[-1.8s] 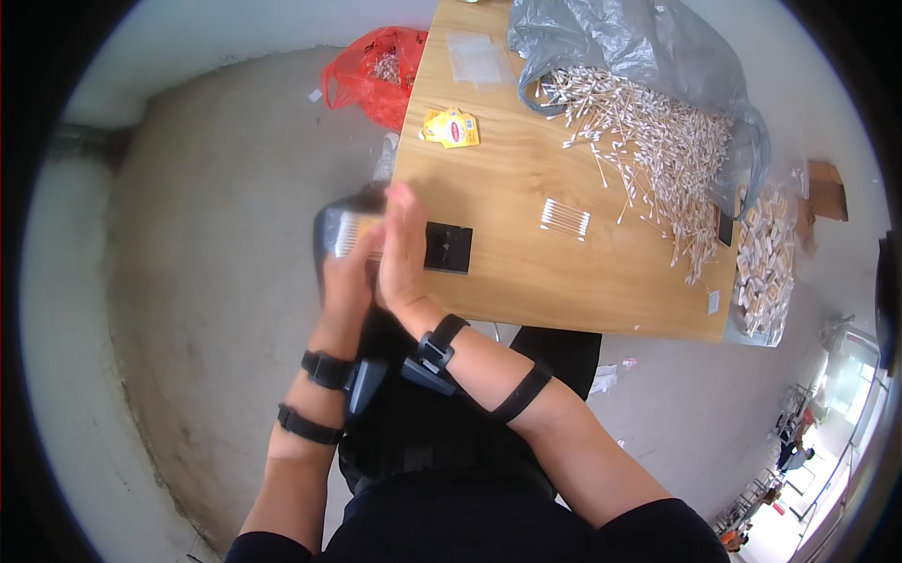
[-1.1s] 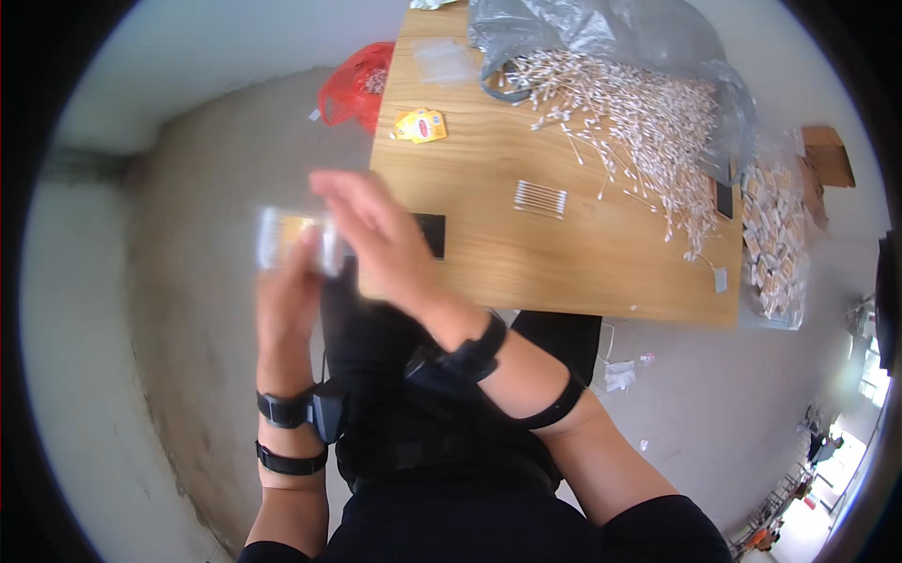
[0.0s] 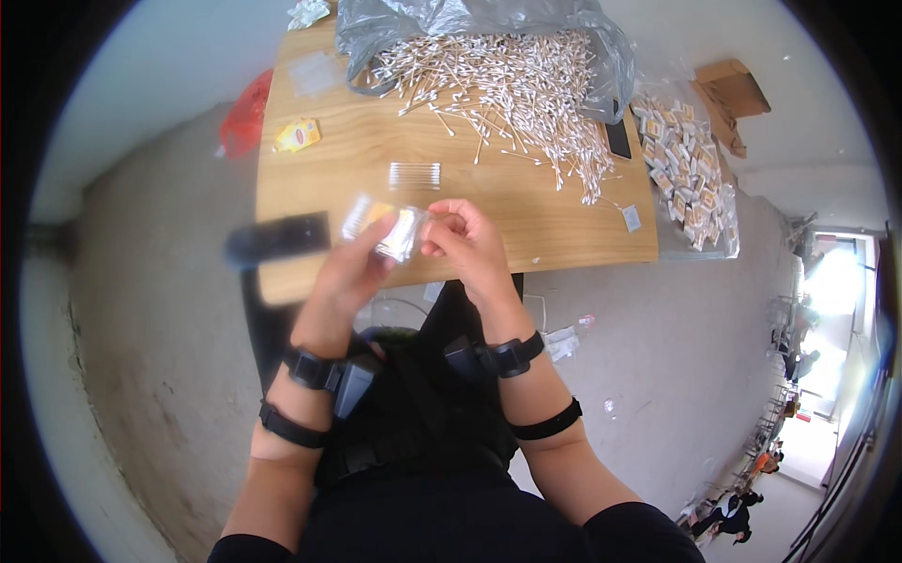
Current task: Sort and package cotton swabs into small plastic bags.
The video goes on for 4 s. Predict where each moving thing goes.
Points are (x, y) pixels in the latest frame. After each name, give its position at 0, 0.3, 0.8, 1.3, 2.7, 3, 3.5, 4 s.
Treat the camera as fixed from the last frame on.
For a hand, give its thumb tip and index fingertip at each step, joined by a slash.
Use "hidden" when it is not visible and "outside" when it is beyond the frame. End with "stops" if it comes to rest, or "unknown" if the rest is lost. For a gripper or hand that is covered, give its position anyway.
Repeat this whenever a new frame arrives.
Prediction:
filled cotton swab packet with yellow label: (382, 228) (371, 229) (374, 222) (410, 225) stops
left hand: (386, 216)/(395, 210) (371, 212)/(379, 206) (374, 220)/(379, 213) (406, 239)/(403, 214) (394, 232)/(391, 225) (391, 232)/(385, 225) (396, 235)/(391, 227) (389, 233)/(381, 229)
right hand: (422, 229)/(428, 210) (404, 239)/(416, 218) (410, 230)/(414, 223) (428, 228)/(428, 219) (433, 229)/(434, 222) (435, 230)/(436, 225) (418, 234)/(419, 229) (432, 235)/(437, 227)

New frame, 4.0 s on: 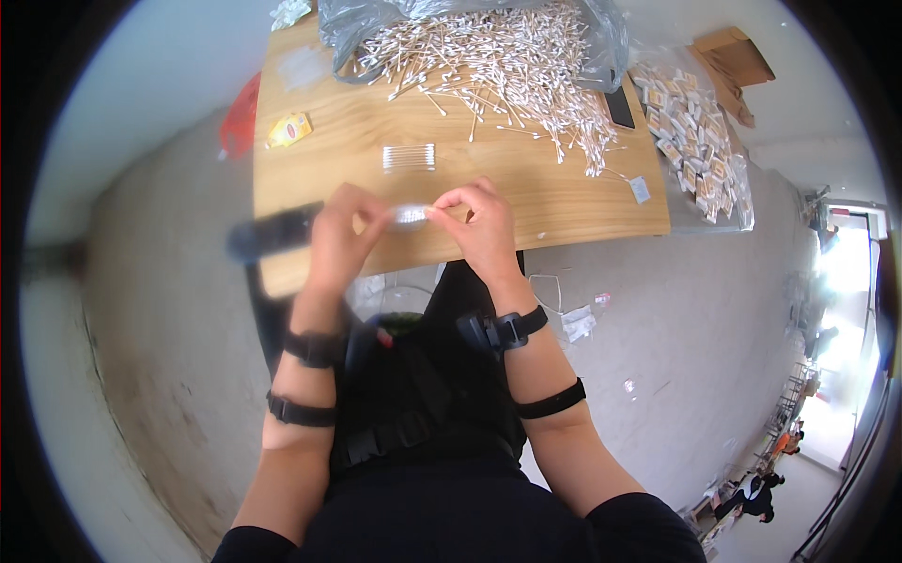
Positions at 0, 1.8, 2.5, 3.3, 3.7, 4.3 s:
filled cotton swab packet with yellow label: (409, 214) (401, 223) (397, 221) (404, 203) (404, 232) (410, 228)
left hand: (386, 217)/(377, 213) (387, 205)/(390, 209) (404, 228)/(398, 217) (391, 227)/(365, 186) (426, 229)/(401, 220) (422, 232)/(399, 224)
right hand: (430, 216)/(435, 206) (416, 207)/(407, 209) (416, 227)/(410, 215) (418, 219)/(416, 203) (413, 238)/(401, 223) (419, 242)/(406, 220)

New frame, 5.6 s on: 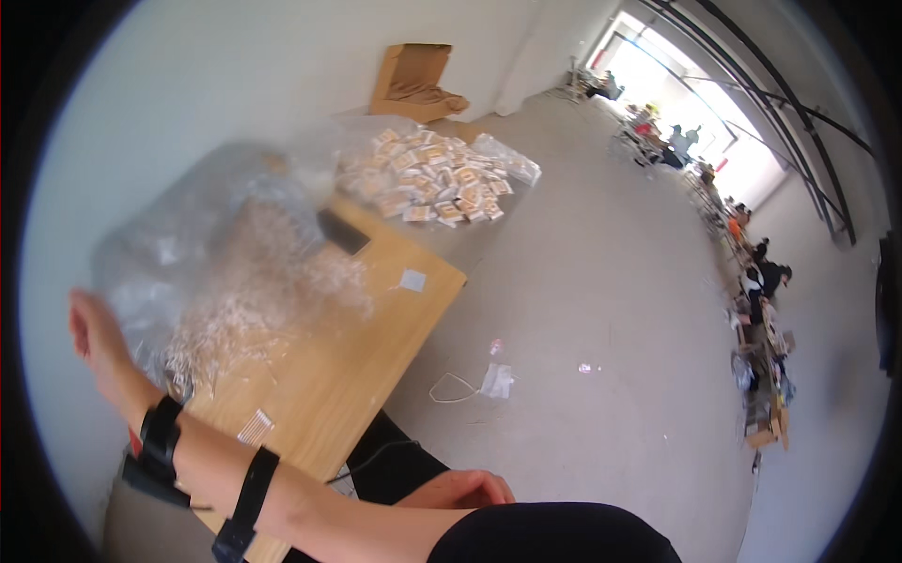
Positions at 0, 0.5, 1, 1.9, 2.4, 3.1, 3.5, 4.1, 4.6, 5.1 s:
empty small clear plastic bag: hidden hidden hidden (149, 397) (250, 477) (260, 491) (257, 488) (255, 498) (274, 508) (269, 517)
left hand: (93, 354)/(94, 356) (141, 514)/(141, 513) (377, 474)/(389, 489) (236, 504)/(248, 503) (239, 490)/(250, 484) (286, 490)/(286, 490) (278, 486)/(286, 488) (281, 497)/(281, 496) (300, 510)/(254, 482) (299, 516)/(256, 493)
right hand: (144, 175)/(137, 188) (107, 291)/(107, 309) (129, 319)/(128, 324) (170, 401)/(176, 401) (274, 454)/(278, 464) (269, 490)/(271, 480) (275, 474)/(274, 469) (271, 490)/(273, 485) (281, 493)/(278, 487) (276, 500)/(276, 492)

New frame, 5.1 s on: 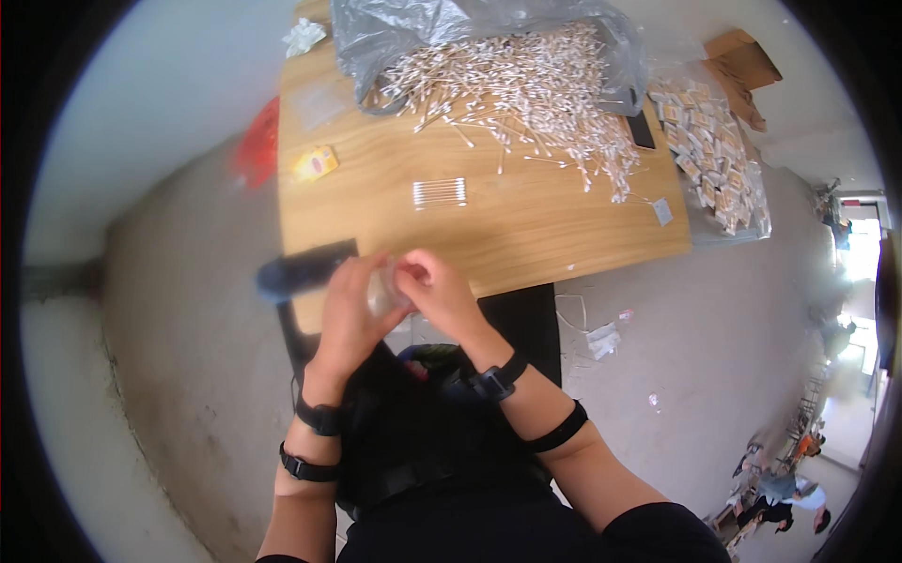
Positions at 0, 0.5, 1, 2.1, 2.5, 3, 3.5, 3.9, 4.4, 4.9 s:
empty small clear plastic bag: (382, 289) (251, 313) (274, 279) (284, 279) stops
neat row of cotton swabs: (440, 193) (440, 193) (440, 193) (439, 227) (441, 228) (447, 234) stops
left hand: (401, 308)/(383, 253) (270, 321)/(245, 293) (283, 303)/(265, 258) (474, 252)/(449, 199) (474, 250)/(448, 197) (473, 253)/(448, 206) stops
right hand: (395, 275)/(398, 268) (441, 254)/(439, 250) (450, 260)/(446, 254) (471, 152)/(477, 141) (459, 173)/(457, 156) (468, 189)/(469, 174) (511, 200)/(513, 182) (517, 164)/(518, 160) (495, 208)/(488, 199) (521, 202)/(521, 197)

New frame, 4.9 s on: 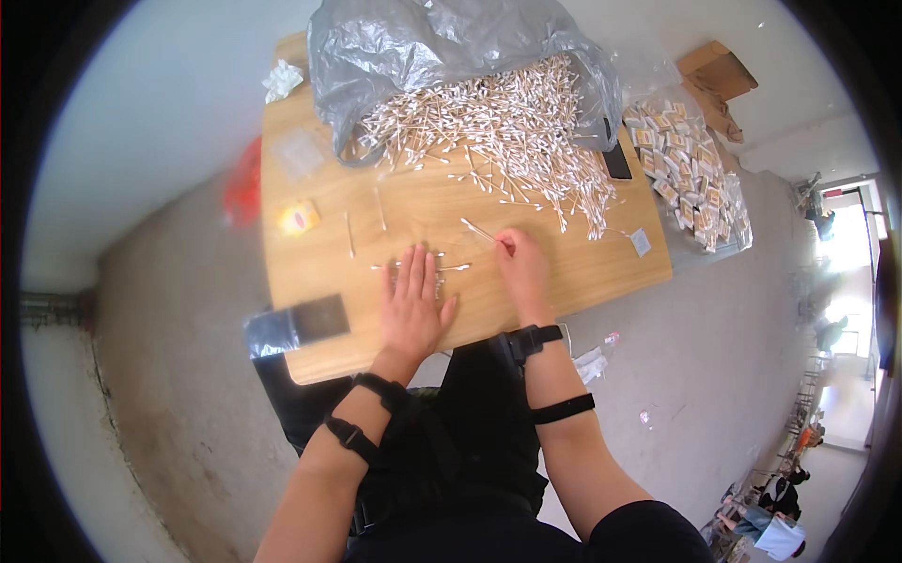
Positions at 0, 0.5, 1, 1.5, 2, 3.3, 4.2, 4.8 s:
right hand: (493, 246)/(493, 241) (357, 235)/(379, 207) (421, 229)/(417, 225) (427, 238)/(424, 230) (458, 237)/(462, 234) (440, 241)/(443, 227) (432, 182)/(460, 169) (430, 221)/(429, 208)

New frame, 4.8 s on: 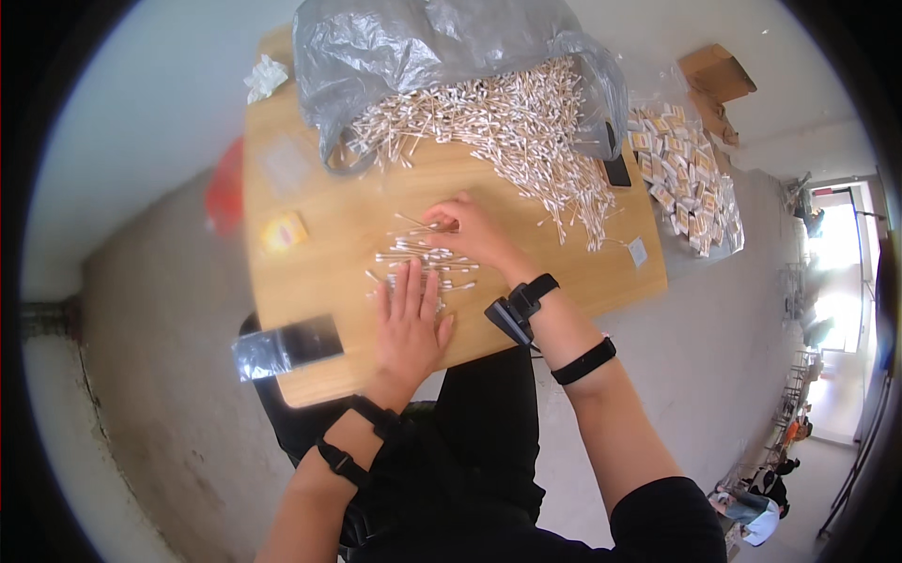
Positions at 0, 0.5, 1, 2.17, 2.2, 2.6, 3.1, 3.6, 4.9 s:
loose bunch of cotton swabs: (420, 255) (440, 263) hidden (435, 257) (436, 258) (434, 263) stops
left hand: (452, 316)/(436, 269) (467, 306)/(428, 237) unknown
right hand: (432, 230)/(431, 215) (472, 232)/(473, 215) (486, 238)/(486, 230) (485, 247)/(481, 238) (486, 247)/(482, 238) (478, 254)/(475, 243) (497, 245)/(492, 233) (478, 272)/(478, 253) (464, 308)/(466, 302)

